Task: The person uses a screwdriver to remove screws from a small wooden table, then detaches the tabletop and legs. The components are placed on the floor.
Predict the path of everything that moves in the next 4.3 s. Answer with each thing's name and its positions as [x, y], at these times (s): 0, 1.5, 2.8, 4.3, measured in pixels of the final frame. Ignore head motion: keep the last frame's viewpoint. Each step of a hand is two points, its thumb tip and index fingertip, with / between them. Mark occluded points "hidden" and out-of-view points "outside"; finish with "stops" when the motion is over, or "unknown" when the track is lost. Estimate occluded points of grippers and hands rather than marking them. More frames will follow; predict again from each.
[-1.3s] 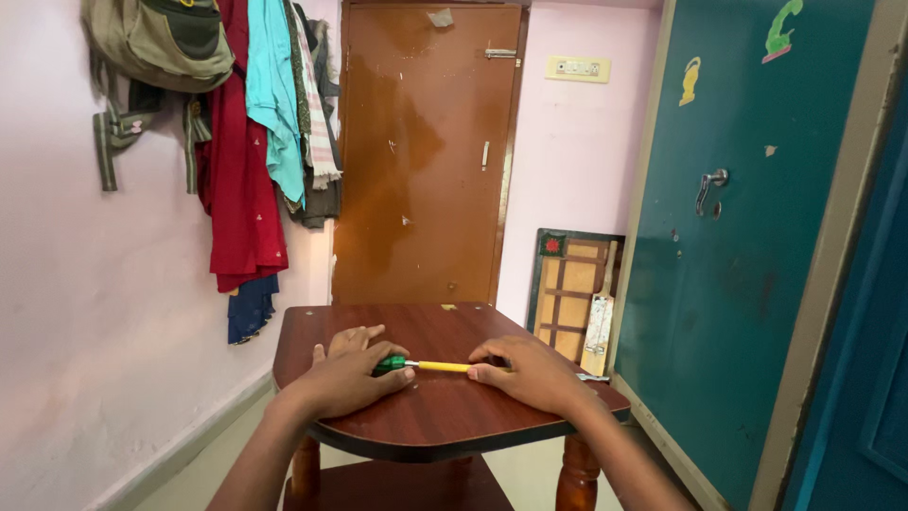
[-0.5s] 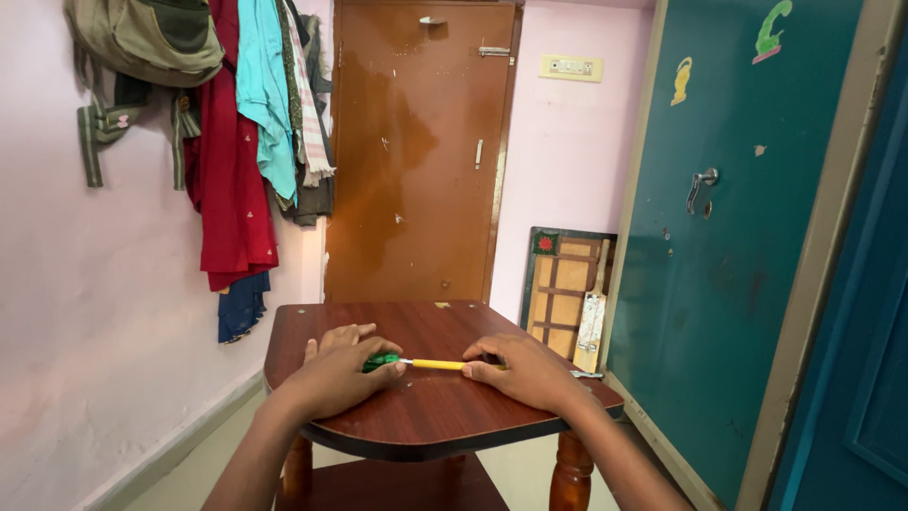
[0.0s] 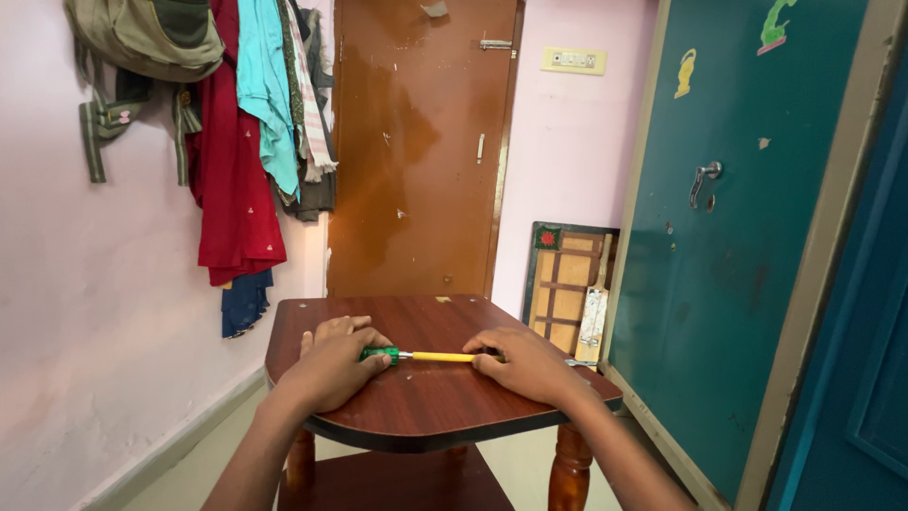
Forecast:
green and yellow screwdriver: [436, 356] [397, 222] [360, 240] [342, 242]
small metal screw: [302, 304] [302, 304] [302, 304] [339, 310]
left hand: [385, 362]/[386, 350] [358, 306]/[367, 306] [335, 327]/[338, 327] [338, 333]/[333, 336]
right hand: [477, 360]/[473, 352] [386, 245]/[378, 257] [339, 270]/[344, 273] [330, 279]/[325, 274]

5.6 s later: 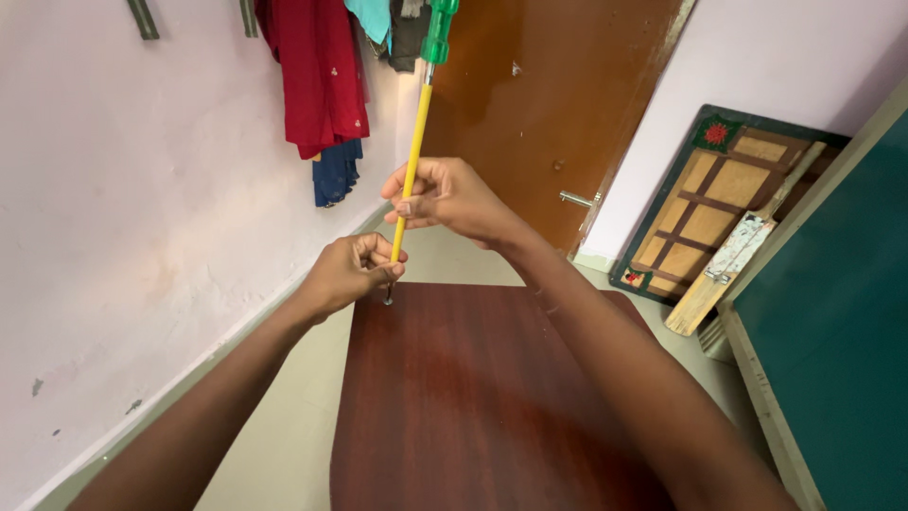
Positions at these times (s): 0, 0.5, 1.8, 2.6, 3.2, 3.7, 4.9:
right hand: [397, 205]/[390, 193] [391, 212]/[387, 201] [389, 216]/[387, 206] [391, 219]/[391, 210] [387, 220]/[385, 212] [386, 222]/[392, 215] [385, 225]/[380, 214]

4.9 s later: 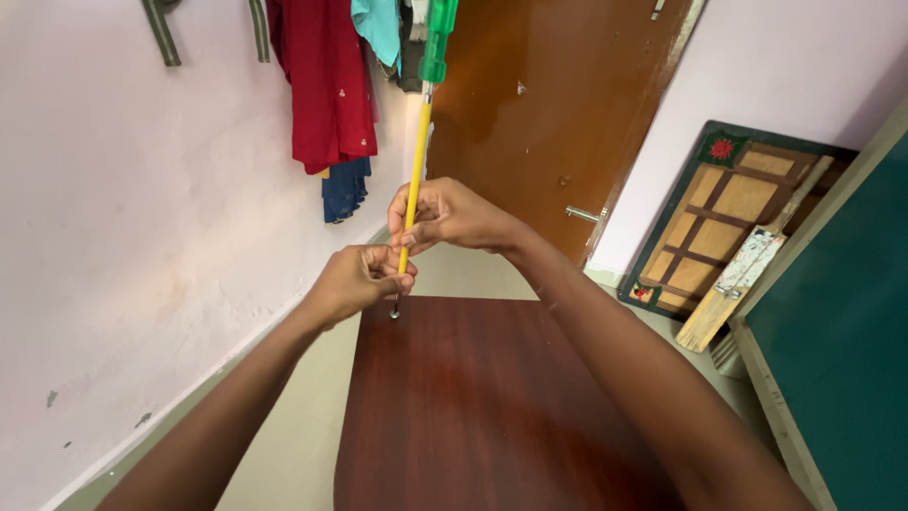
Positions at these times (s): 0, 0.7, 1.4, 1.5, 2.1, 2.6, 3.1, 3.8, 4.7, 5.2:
green and yellow screwdriver: [420, 149] [450, 128] [456, 155] [456, 154] [458, 156] [449, 157] [469, 156] [467, 165] [450, 156] [433, 157]
left hand: [413, 279]/[410, 279] [403, 265]/[411, 263] [400, 299]/[409, 299] [403, 300]/[411, 300] [395, 307]/[408, 298] [412, 296]/[408, 295] [408, 285]/[414, 290] [408, 286]/[410, 304] [415, 290]/[407, 288] [410, 287]/[419, 285]
right hand: [403, 239]/[398, 228] [419, 211]/[424, 202] [419, 229]/[425, 223] [418, 234]/[425, 226] [417, 234]/[425, 227] [417, 241]/[414, 232] [418, 232]/[434, 224] [404, 239]/[437, 233] [405, 234]/[414, 229] [408, 238]/[410, 233]

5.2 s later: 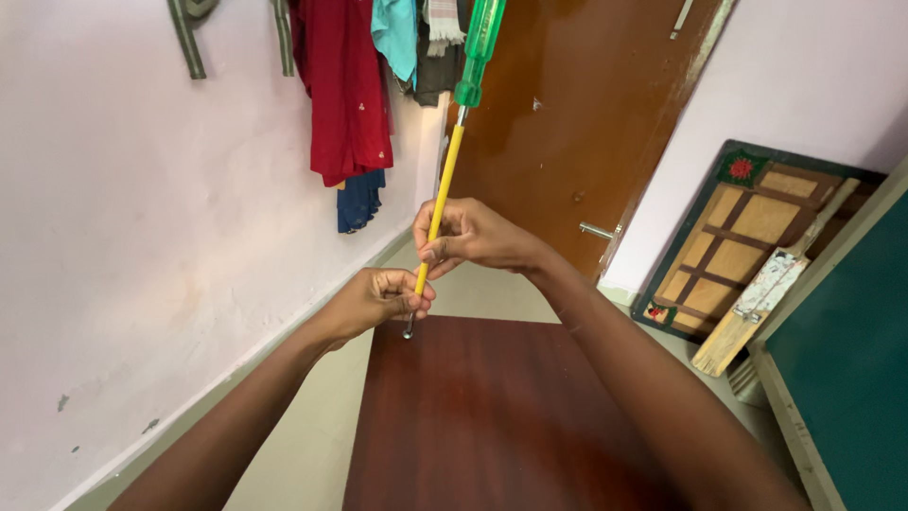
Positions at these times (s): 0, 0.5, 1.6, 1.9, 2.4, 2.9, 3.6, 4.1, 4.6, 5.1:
green and yellow screwdriver: [447, 170] [452, 161] [448, 162] [457, 159] [446, 162] [463, 164] [446, 162] [446, 158] [499, 150] [610, 171]
small metal screw: [407, 335] [407, 330] [402, 327] [402, 325] [406, 330] [400, 327] [401, 327] [403, 326] [406, 319] [483, 344]
left hand: [421, 301]/[430, 299] [424, 295]/[415, 292] [419, 295]/[418, 291] [424, 293]/[410, 290] [425, 298]/[416, 296] [419, 292]/[419, 288] [424, 294]/[420, 288] [420, 295]/[423, 289] [407, 278]/[414, 278] [453, 320]/[474, 303]
right hand: [420, 253]/[423, 247] [423, 249]/[425, 234] [421, 243]/[416, 232] [418, 240]/[426, 232] [414, 245]/[422, 236] [425, 246]/[421, 233] [423, 246]/[411, 227] [419, 241]/[417, 231] [451, 230]/[447, 216] [549, 234]/[551, 223]

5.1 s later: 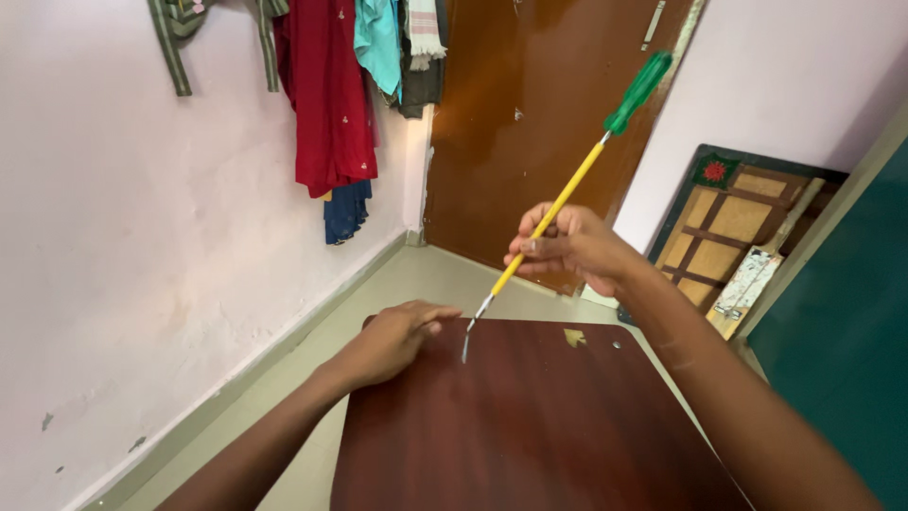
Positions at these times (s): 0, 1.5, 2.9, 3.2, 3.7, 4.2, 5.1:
green and yellow screwdriver: [575, 182] [764, 217] [706, 193] [703, 190] [710, 192] [710, 193] [701, 186]
small metal screw: [617, 345] [617, 345] [623, 332] stops
left hand: [436, 327]/[455, 311] [604, 276]/[612, 281] [640, 319]/[628, 317] [641, 309]/[635, 311] [635, 301]/[637, 306] [639, 305]/[632, 307] [637, 315]/[621, 312]
right hand: [522, 242]/[524, 232] [682, 263]/[688, 261] [659, 262]/[657, 255] [658, 263]/[653, 255] [657, 253]/[655, 246] [665, 246]/[661, 238] [661, 246]/[664, 241]

